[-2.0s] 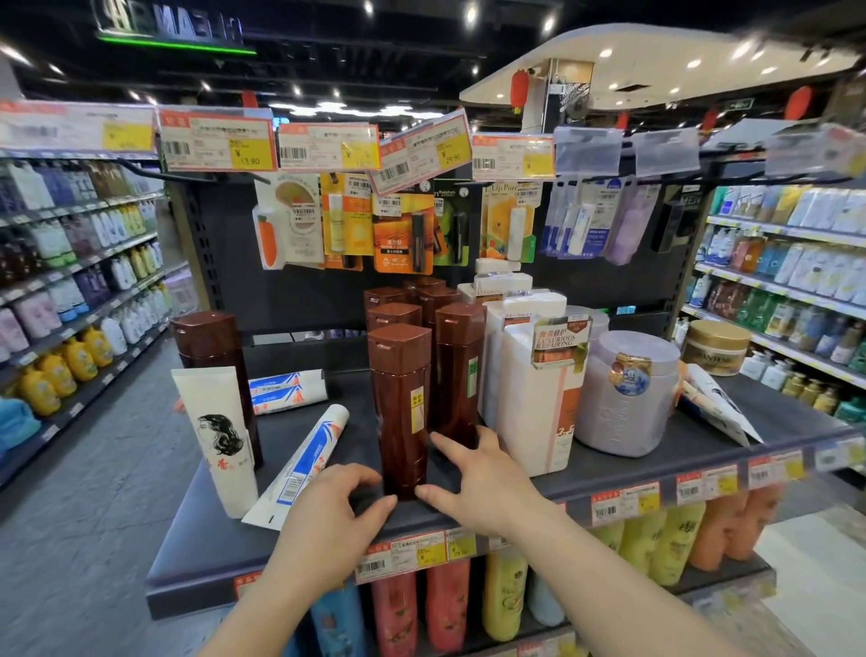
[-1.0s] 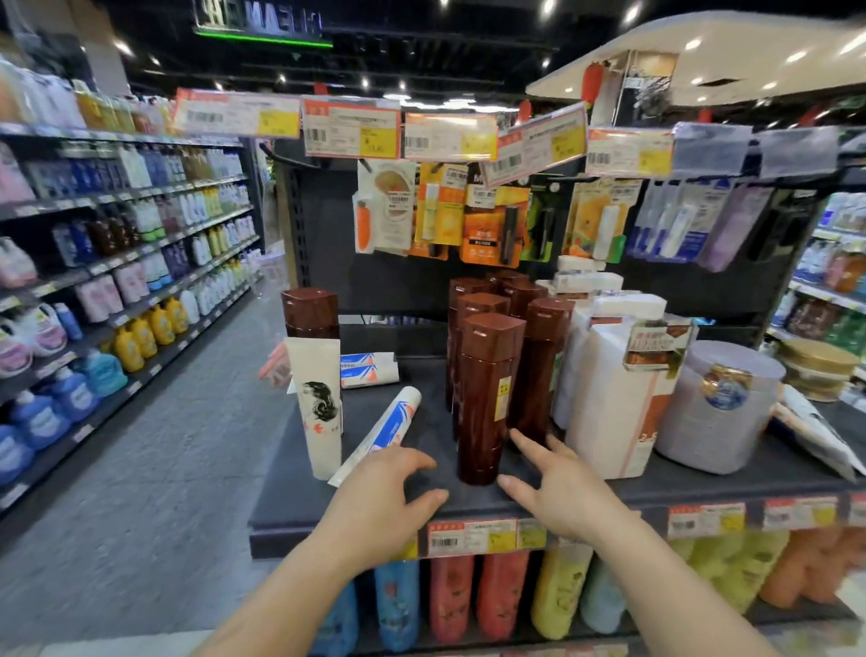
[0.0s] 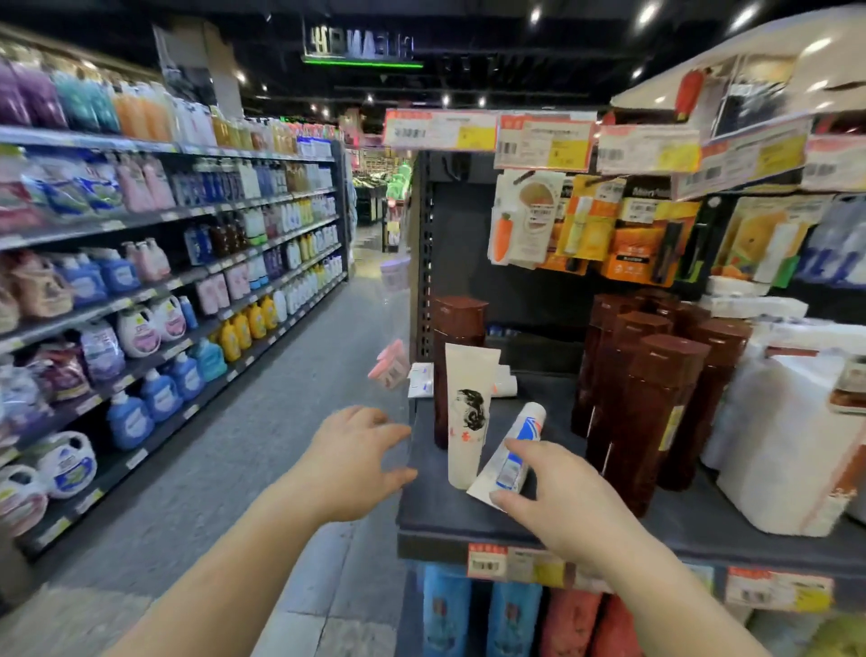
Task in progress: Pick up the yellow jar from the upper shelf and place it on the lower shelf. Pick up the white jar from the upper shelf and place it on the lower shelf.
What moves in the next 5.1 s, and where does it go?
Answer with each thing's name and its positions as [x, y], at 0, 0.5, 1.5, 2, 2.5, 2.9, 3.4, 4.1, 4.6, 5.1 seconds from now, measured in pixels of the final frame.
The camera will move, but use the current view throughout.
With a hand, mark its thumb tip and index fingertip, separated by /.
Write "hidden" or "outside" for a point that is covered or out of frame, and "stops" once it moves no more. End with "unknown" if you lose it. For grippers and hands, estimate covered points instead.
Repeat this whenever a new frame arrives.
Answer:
dark brown bottle: [453, 350] [453, 350] [424, 351] [390, 383] [723, 518] outside [775, 453] [738, 433] [717, 431] [714, 430]
left hand: [418, 460]/[414, 413] [458, 440]/[465, 414] [456, 416]/[445, 382] [411, 457]/[404, 408] outside/[675, 534] [819, 609]/[772, 539] [761, 529]/[754, 464] [717, 494]/[704, 460] [712, 521]/[685, 467] [712, 521]/[686, 464]
right hand: [489, 485]/[501, 425] [469, 482]/[510, 425] [456, 494]/[502, 425] [481, 518]/[517, 438] outside/[635, 562] [778, 623]/[764, 536] [757, 563]/[746, 469] [704, 502]/[739, 468] [704, 510]/[709, 462] [700, 506]/[705, 467]

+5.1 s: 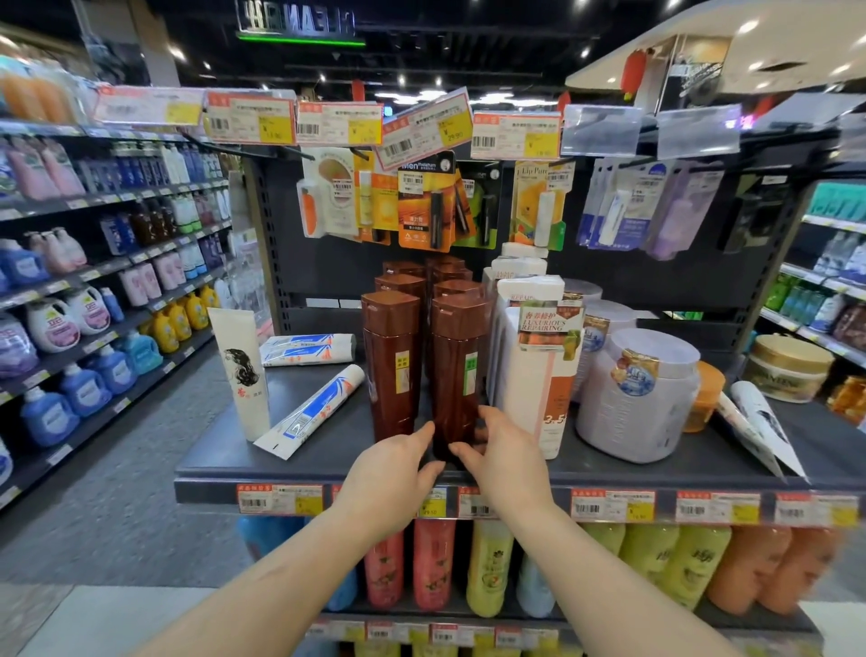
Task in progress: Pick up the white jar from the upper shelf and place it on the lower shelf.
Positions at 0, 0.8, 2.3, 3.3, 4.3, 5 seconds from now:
dark brown bottle: [457, 374] [456, 341] stops
white tube with black portrait: [242, 373] [242, 373] [297, 341] [252, 313] [282, 335] [267, 330]
white tube with black portrait: [309, 355] [309, 355] [293, 354] [273, 310] [277, 317] [277, 317]
white tube with black portrait: [306, 341] [306, 341] [306, 341] [306, 341] [305, 346] [298, 309]
left hand: [446, 451]/[441, 406] [380, 463]/[367, 429] [256, 357]/[288, 334] [276, 283]/[269, 274] [248, 375]/[297, 338] [287, 264]/[304, 265]
right hand: [450, 440]/[467, 409] [410, 466]/[415, 425] [285, 379]/[299, 364] [233, 339]/[231, 327] [271, 365]/[296, 362] [267, 366]/[276, 357]

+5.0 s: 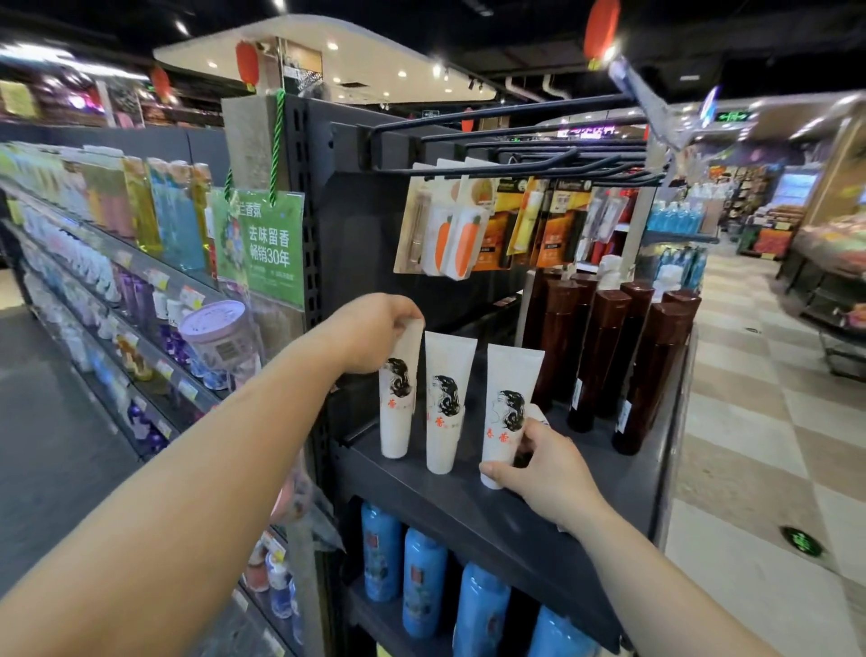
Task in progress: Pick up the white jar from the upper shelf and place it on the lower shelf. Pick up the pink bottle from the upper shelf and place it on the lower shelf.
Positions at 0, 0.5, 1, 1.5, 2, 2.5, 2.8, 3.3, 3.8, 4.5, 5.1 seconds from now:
white tube with black portrait: [537, 416] [537, 416] [537, 416] [537, 416] [564, 475] [663, 489] [625, 470] [560, 434] [548, 432] [531, 449] [531, 449]
left hand: [394, 328]/[421, 322] [409, 353]/[406, 327] [424, 356]/[426, 322] [417, 382]/[406, 296] [428, 382]/[410, 300] [590, 509]/[604, 435] [607, 500]/[601, 472] [529, 496]/[508, 473] [523, 500]/[501, 474] [816, 512]/[742, 465] [783, 364]/[746, 338]
right hand: [479, 463]/[496, 443] [470, 465]/[489, 447] [466, 458]/[491, 438] [487, 472]/[508, 421] [527, 493]/[550, 426] [579, 478]/[583, 486] [596, 448]/[575, 488] [530, 508]/[530, 469] [529, 502]/[529, 466] [814, 509]/[754, 454] [782, 364]/[755, 349]

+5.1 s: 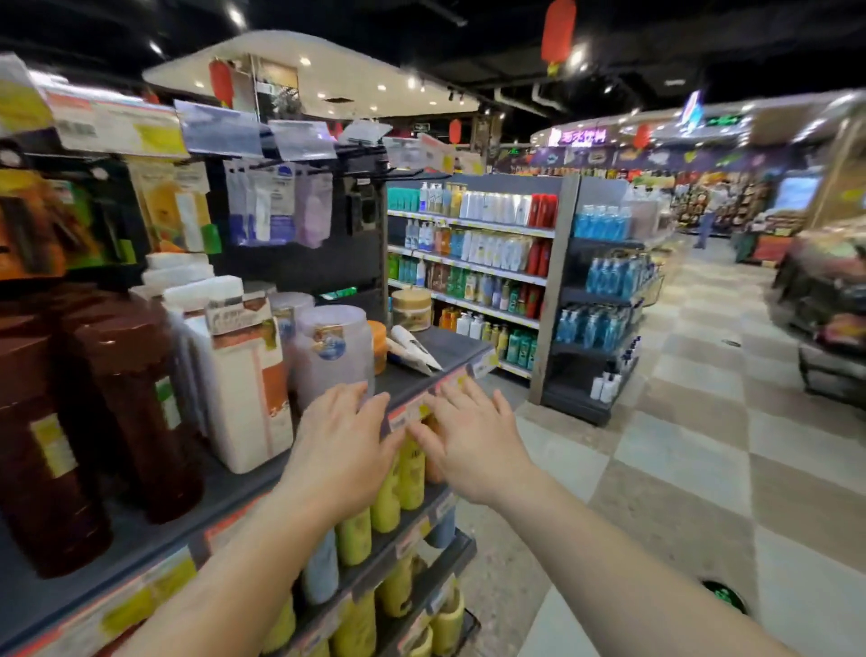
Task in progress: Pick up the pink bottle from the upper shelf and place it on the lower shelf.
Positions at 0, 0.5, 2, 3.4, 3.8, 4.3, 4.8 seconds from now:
white tube with black portrait: [415, 347] [415, 347] [420, 344] [369, 375] outside outside outside
white tube with black portrait: [406, 358] [406, 358] [422, 330] [334, 397] outside outside outside
left hand: [405, 418]/[387, 377] [414, 358]/[421, 333] [418, 333]/[411, 321] [384, 441]/[354, 416] outside outside outside
right hand: [411, 417]/[422, 390] [435, 334]/[432, 321] [423, 341]/[407, 332] [386, 447]/[344, 415] outside outside outside

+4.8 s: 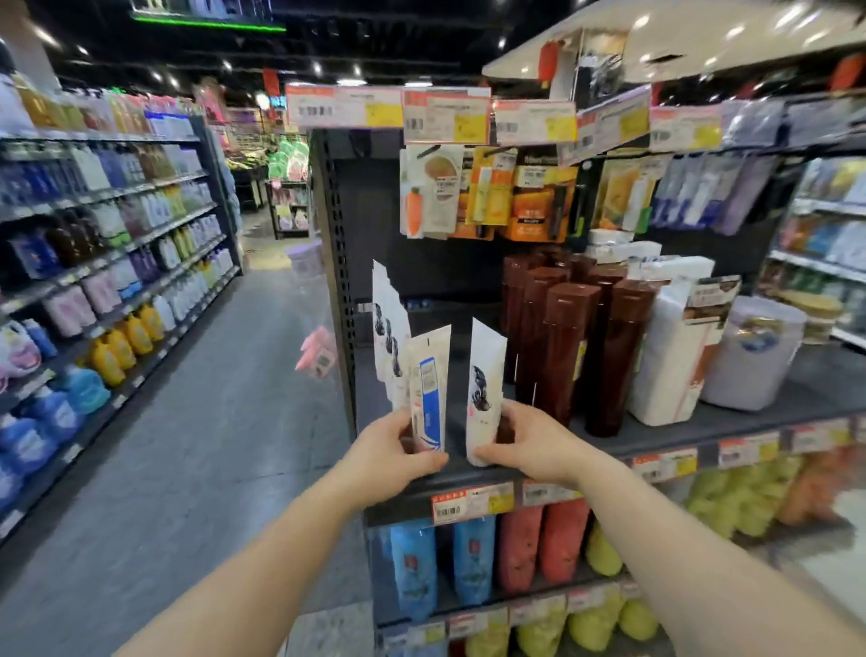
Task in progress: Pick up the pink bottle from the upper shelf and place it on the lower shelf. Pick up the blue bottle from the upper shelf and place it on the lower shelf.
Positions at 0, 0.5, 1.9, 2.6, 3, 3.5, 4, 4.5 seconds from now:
left hand: [444, 456]/[438, 430] [448, 448]/[436, 429] [452, 436]/[422, 413] [453, 435]/[425, 415] [453, 433]/[424, 411] [450, 439]/[429, 412] [444, 443]/[433, 420] [440, 441]/[406, 422]
right hand: [476, 456]/[469, 428] [470, 451]/[470, 421] [457, 443]/[470, 408] [461, 440]/[465, 406] [465, 439]/[468, 408] [462, 440]/[473, 406] [461, 440]/[478, 407] [495, 444]/[512, 405]

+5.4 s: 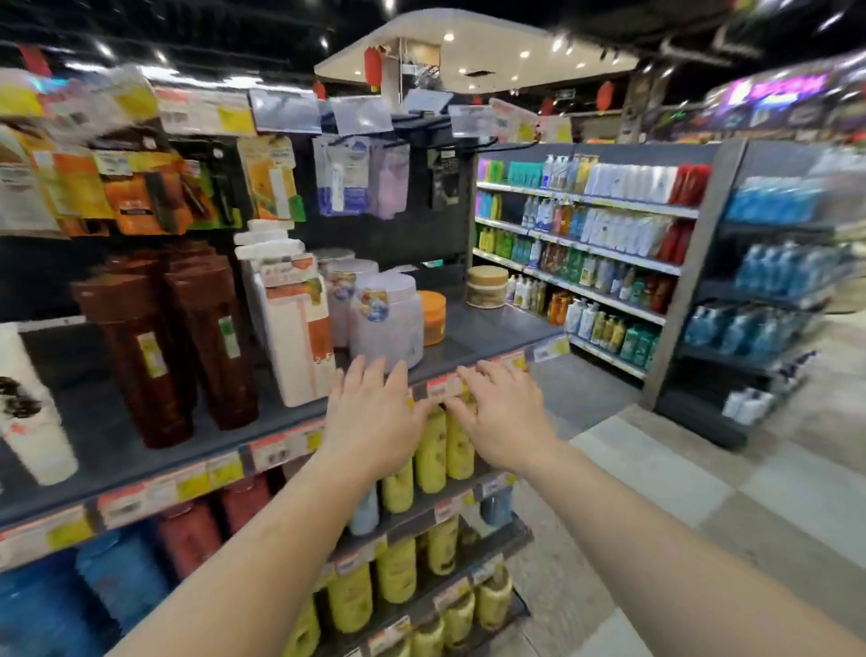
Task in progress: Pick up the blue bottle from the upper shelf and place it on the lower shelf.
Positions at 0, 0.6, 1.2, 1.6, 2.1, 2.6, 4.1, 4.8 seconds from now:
orange jar: [430, 317] [430, 317] [430, 317] [430, 317] [430, 317] [430, 317] [454, 305] [462, 305]
left hand: [428, 391]/[399, 355] [500, 329]/[480, 303] [479, 324]/[444, 307] [430, 302]/[395, 272] [406, 310]/[379, 271] [426, 297]/[379, 266] [451, 304]/[422, 274] [509, 282]/[475, 266]
right hand: [447, 393]/[459, 363] [499, 321]/[502, 303] [466, 318]/[452, 302] [425, 320]/[406, 292] [416, 320]/[388, 290] [416, 307]/[380, 285] [415, 298]/[409, 297] [468, 281]/[456, 270]

